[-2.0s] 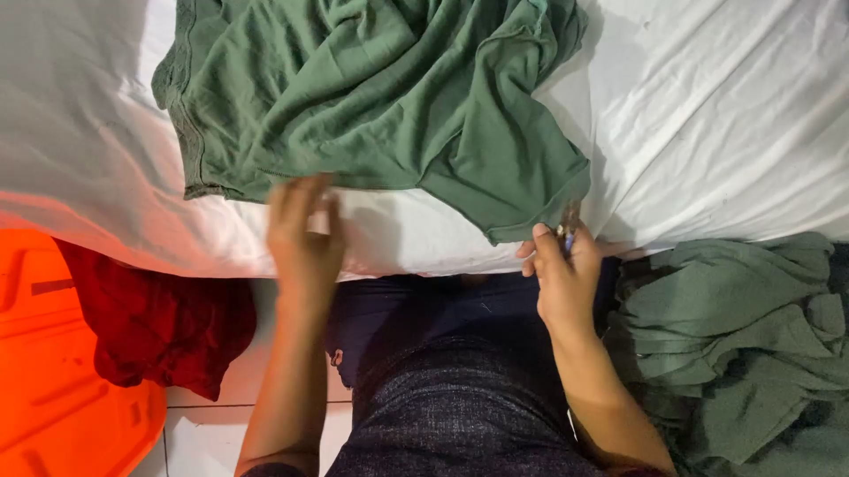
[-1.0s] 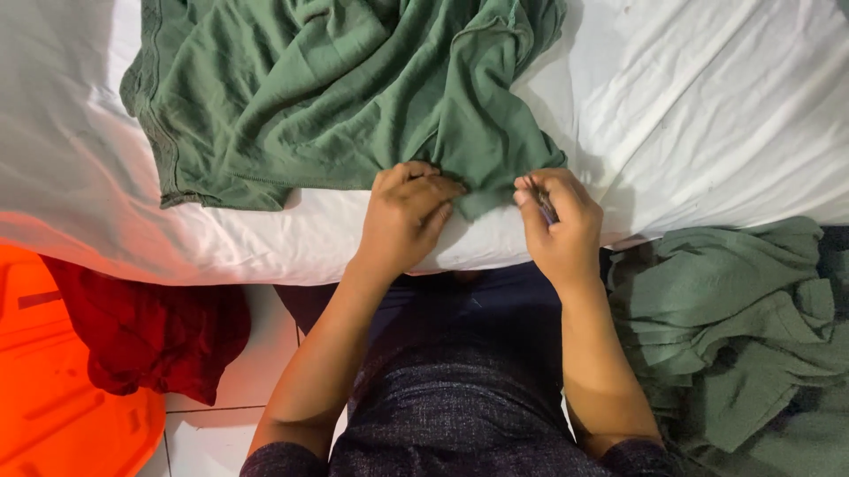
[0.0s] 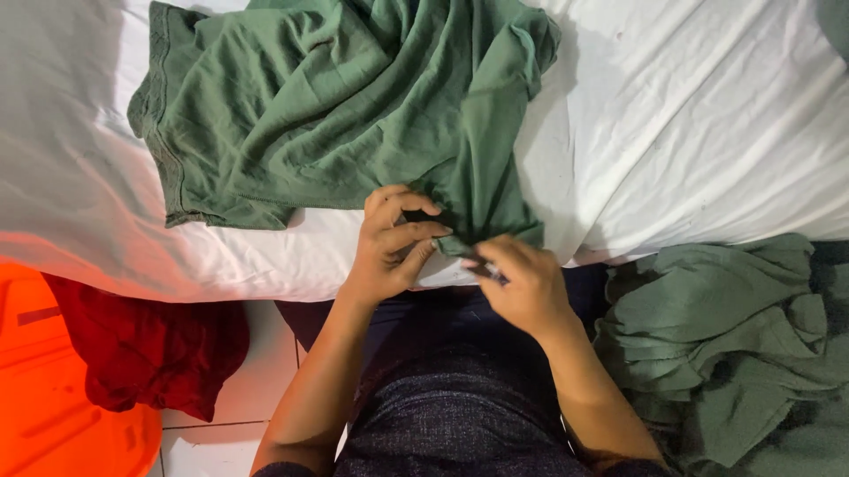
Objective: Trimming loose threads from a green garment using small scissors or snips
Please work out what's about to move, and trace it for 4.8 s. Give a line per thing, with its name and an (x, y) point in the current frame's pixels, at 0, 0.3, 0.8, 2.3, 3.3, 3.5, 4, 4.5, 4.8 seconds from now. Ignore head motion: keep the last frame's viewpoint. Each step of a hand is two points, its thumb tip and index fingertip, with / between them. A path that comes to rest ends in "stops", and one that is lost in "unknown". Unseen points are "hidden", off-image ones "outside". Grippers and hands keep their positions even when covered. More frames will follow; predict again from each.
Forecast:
small thread snips: (488, 272) (561, 203) (563, 181) (477, 116) (490, 330) (475, 352) (543, 264) (593, 206) (582, 209)
left hand: (438, 234)/(446, 233) (443, 245)/(449, 244) (439, 272)/(452, 277) (407, 209)/(415, 188) (414, 154)/(426, 123) (392, 151)/(407, 131) (435, 279)/(464, 264) (416, 193)/(418, 206) (412, 192)/(412, 211)
right hand: (471, 269)/(472, 253) (531, 185)/(535, 182) (552, 184)/(567, 167) (473, 123)/(478, 111) (463, 331)/(456, 343) (458, 352)/(468, 357) (535, 272)/(539, 237) (569, 214)/(562, 205) (543, 216)/(546, 208)

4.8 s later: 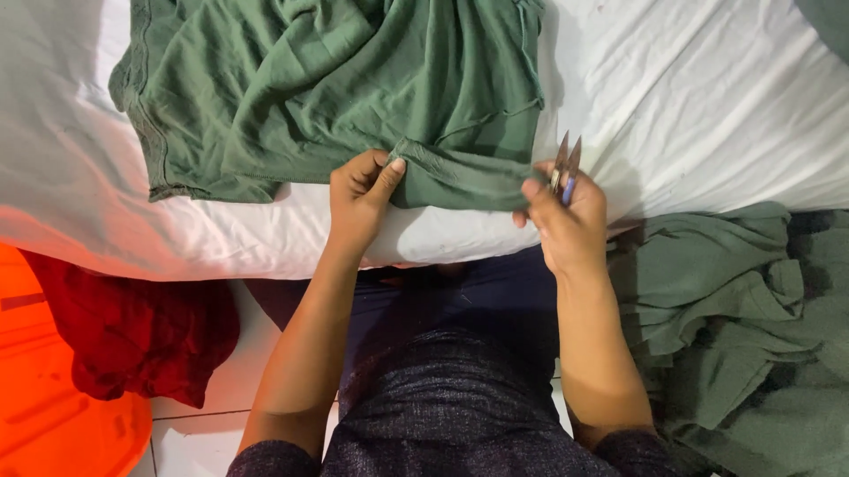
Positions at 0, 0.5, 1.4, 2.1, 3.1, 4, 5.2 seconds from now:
small thread snips: (565, 172) (560, 173) (561, 162) (564, 162) (522, 173) (506, 247) (494, 190)
left hand: (398, 160)/(399, 179) (393, 152)/(394, 173) (396, 165)/(402, 163) (390, 164)/(399, 172) (383, 170)/(403, 151) (398, 169)/(399, 136) (444, 140)/(453, 150)
right hand: (528, 180)/(531, 173) (534, 153)/(543, 145) (530, 151)/(534, 147) (529, 155)/(535, 151) (500, 156)/(498, 164) (478, 242)/(476, 238) (462, 166)/(472, 157)

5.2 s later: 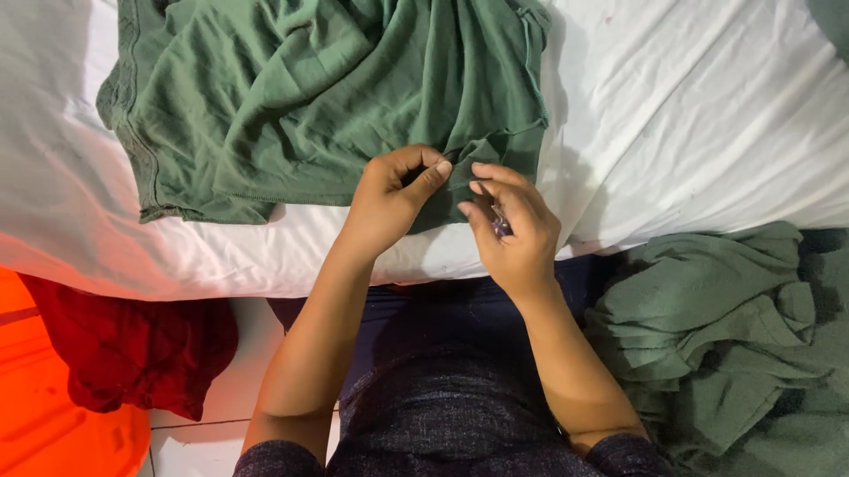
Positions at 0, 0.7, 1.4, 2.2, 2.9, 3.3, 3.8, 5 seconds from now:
green t-shirt: (329, 106) (324, 109) (332, 111) (333, 85) (330, 86) (329, 86) (329, 92) (323, 88)
small thread snips: (496, 220) (533, 265) (551, 181) (517, 237) (499, 215) (493, 182) (521, 234) (543, 204)
left hand: (444, 165)/(453, 175) (423, 159)/(428, 178) (395, 217)/(387, 201) (358, 232)/(374, 225) (386, 225)/(372, 208) (389, 226)/(363, 199) (376, 212)/(372, 209) (359, 194)/(369, 197)
right hand: (463, 194)/(473, 185) (504, 246)/(508, 280) (518, 177)/(536, 165) (494, 235)/(497, 210) (486, 207)/(487, 198) (472, 164)/(477, 169) (500, 224)/(509, 222) (513, 208)/(510, 191)

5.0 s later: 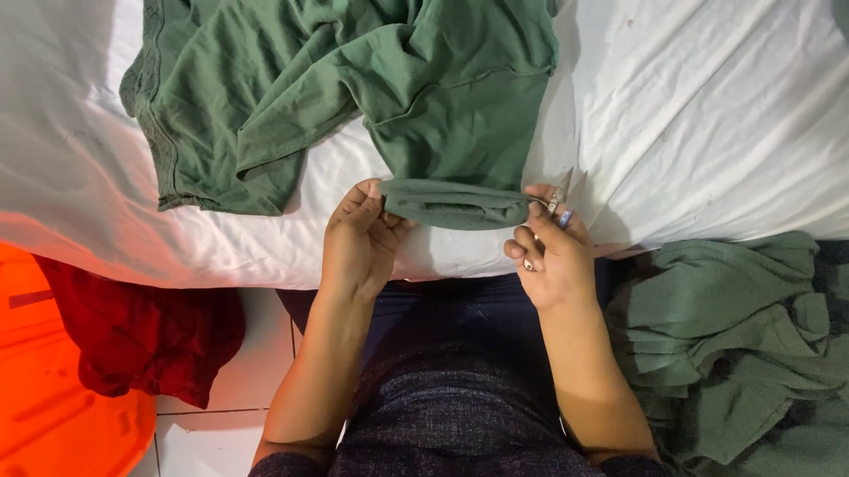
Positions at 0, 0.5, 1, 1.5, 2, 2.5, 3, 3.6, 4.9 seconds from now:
green t-shirt: (345, 82) (347, 85) (346, 92) (342, 87) (353, 90) (348, 88) (338, 101) (335, 93) outside
small thread snips: (558, 205) (563, 210) (567, 209) (549, 237) (441, 285) (568, 94) (530, 183) (526, 134) outside
left hand: (376, 189)/(385, 192) (365, 202)/(384, 191) (372, 228)/(378, 179) (393, 222)/(407, 194) (355, 251)/(375, 205) (414, 234)/(420, 241) (275, 218)/(250, 209) (386, 212)/(379, 169) outside
right hand: (529, 208)/(526, 191) (557, 209)/(541, 191) (545, 214)/(542, 190) (504, 237)/(525, 210) (422, 295)/(427, 260) (538, 106)/(551, 104) (504, 196)/(496, 178) (518, 129)/(513, 94) outside

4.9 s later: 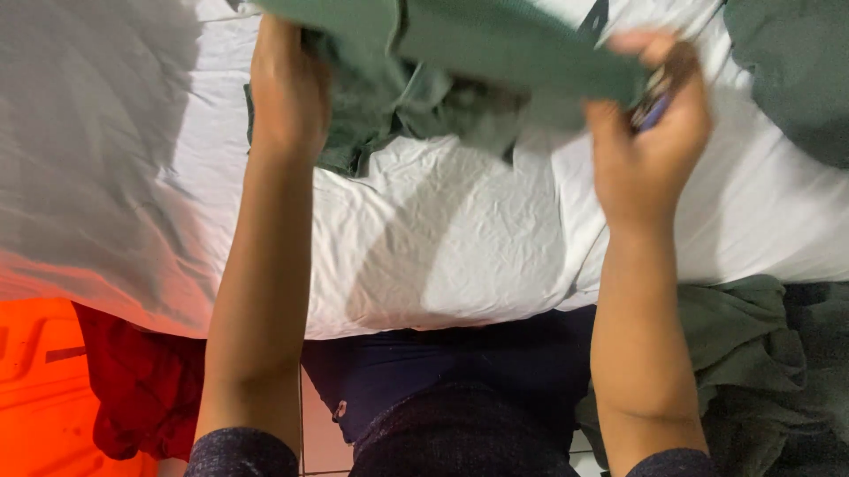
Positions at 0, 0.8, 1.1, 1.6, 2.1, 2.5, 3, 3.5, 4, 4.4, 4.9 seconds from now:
green t-shirt: (424, 66) (394, 181) (393, 183) (398, 186) (398, 189) (398, 192) (397, 189) (398, 183) (387, 161) (488, 179) (403, 64)
small thread snips: (653, 99) (519, 262) (506, 282) (509, 262) (512, 268) (520, 273) (516, 275) (558, 191) (484, 113) (675, 134) (572, 205)
left hand: (321, 27)/(303, 59) (287, 261)/(289, 241) (279, 288)/(279, 226) (377, 273)/(367, 248) (364, 285)/(381, 260) (462, 256)/(466, 257) (458, 261)/(463, 261) (375, 275)/(359, 240) (348, 229)/(344, 190) (358, 252)/(369, 251) (247, 48)/(263, 24)
right hand: (594, 74)/(623, 56) (526, 261)/(517, 257) (488, 293)/(493, 268) (483, 267)/(500, 252) (495, 260)/(498, 260) (503, 260)/(502, 263) (499, 263)/(498, 265) (522, 191)/(539, 185) (463, 144)/(470, 121) (617, 150)/(614, 109) (604, 41)/(630, 14)

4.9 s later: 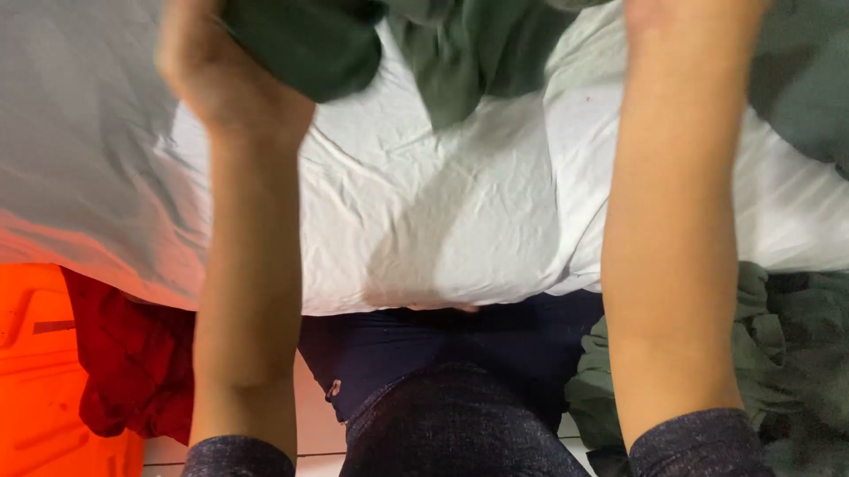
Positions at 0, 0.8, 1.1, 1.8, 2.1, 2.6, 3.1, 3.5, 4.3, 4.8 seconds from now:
green t-shirt: (418, 33) (430, 147) (420, 153) (420, 149) (421, 138) (422, 131) (418, 129) (417, 133) (420, 137) (420, 142)
small thread snips: (576, 182) (486, 244) (504, 236) (541, 203) (487, 237) (517, 178) (510, 168) (511, 168) (499, 208) (491, 269)
left hand: (265, 8)/outside (299, 197)/(294, 170) (373, 245)/(391, 223) (382, 204)/(375, 220) (414, 189)/(411, 192) (416, 173)/(399, 181) (426, 203)/(425, 193) (447, 203)/(446, 205) (443, 218)/(447, 226) (441, 215)/(445, 219)
right hand: (615, 20)/outside (464, 258)/(470, 226) (488, 230)/(487, 222) (519, 193)/(519, 193) (432, 245)/(473, 202) (488, 174)/(502, 194) (482, 168)/(496, 187) (476, 165)/(489, 187) (467, 215)/(477, 201) (489, 261)/(473, 252)

